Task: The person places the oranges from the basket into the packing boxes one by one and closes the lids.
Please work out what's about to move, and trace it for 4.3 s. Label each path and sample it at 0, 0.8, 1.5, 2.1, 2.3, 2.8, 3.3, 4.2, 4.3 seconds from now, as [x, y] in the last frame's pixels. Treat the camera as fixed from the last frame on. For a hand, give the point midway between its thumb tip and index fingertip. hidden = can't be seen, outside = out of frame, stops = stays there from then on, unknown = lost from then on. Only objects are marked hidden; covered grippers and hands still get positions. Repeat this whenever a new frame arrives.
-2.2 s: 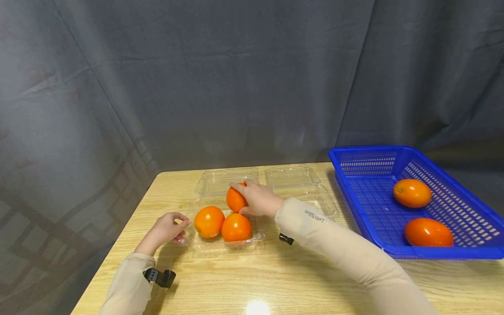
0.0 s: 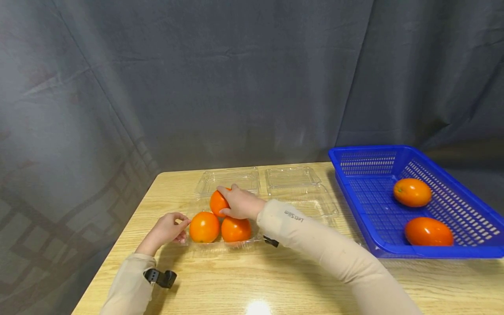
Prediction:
left hand: [190, 225] [189, 225] [190, 225] [189, 225] [189, 223] [190, 204] [194, 193] [199, 191] [199, 190]
right hand: [218, 201] [217, 203] [217, 206] [220, 209] [223, 205] [239, 192] [252, 183] stops

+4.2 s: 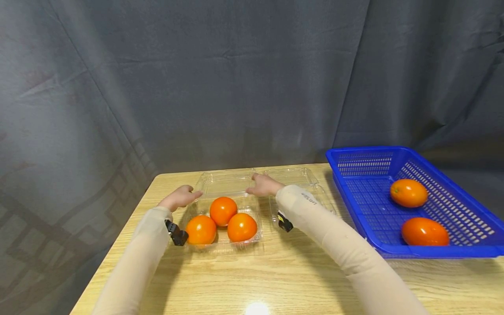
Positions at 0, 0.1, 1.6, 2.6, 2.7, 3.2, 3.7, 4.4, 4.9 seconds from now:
clear plastic clamshell box: [224, 212] [224, 212] [223, 204] stops
left hand: [197, 192] [197, 192] [195, 186] [194, 183] [194, 184] [193, 183] [191, 177] [188, 172] [186, 170]
right hand: [251, 185] [251, 184] [256, 179] [257, 178] [257, 178] [257, 175] [257, 170] [257, 165] [258, 164]

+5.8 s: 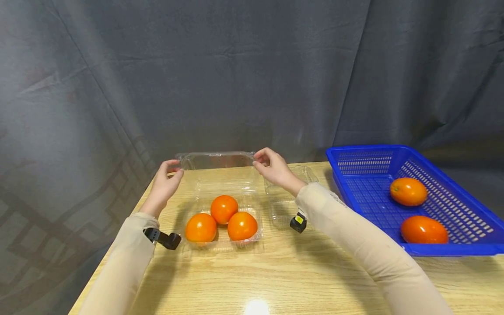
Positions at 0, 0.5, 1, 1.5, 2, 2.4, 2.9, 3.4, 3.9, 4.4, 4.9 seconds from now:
clear plastic clamshell box: [220, 201] [220, 202] [220, 204] [220, 207] [221, 211] [221, 212] [221, 212] stops
left hand: [179, 166] [177, 168] [176, 167] [176, 174] [176, 184] [176, 188] [178, 195] [180, 201] [182, 209] [182, 211] [184, 216]
right hand: [257, 161] [255, 164] [255, 167] [255, 175] [257, 184] [257, 189] [259, 196] [258, 202] [259, 207] [259, 210] [260, 214]

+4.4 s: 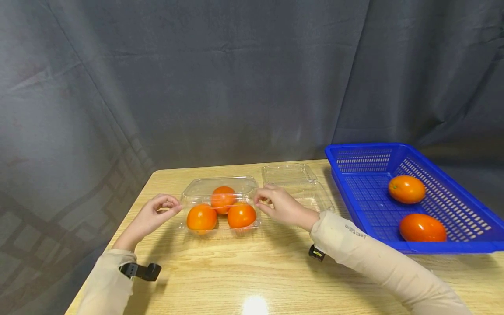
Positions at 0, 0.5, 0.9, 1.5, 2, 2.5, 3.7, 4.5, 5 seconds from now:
left hand: [180, 210] [181, 214] [182, 215] [181, 218] [182, 222] [181, 224] stops
right hand: [258, 208] [259, 212] [259, 217] [259, 223] [259, 229] [261, 229] [262, 222] stops

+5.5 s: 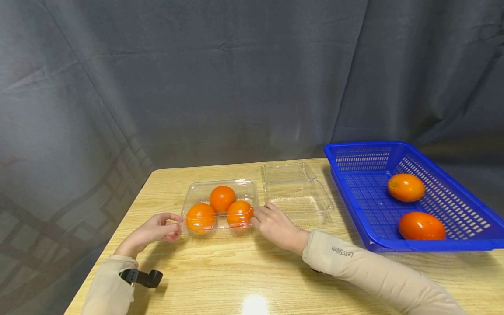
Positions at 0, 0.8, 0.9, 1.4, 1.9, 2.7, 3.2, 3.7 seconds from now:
left hand: [183, 226] [184, 226] [183, 226] [183, 227] [182, 226] [197, 203] [238, 206] [264, 216]
right hand: [260, 222] [260, 223] [260, 223] [260, 223] [256, 226] [265, 224] [282, 222] [304, 205]

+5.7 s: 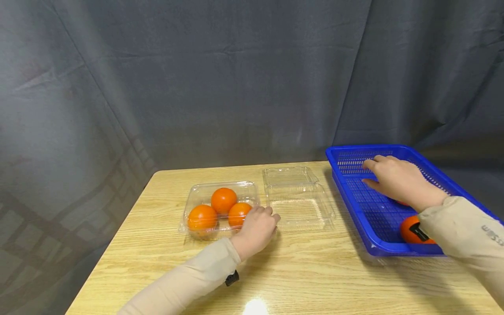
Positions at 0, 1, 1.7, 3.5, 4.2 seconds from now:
right hand: [369, 177] [392, 179] [403, 183] unknown

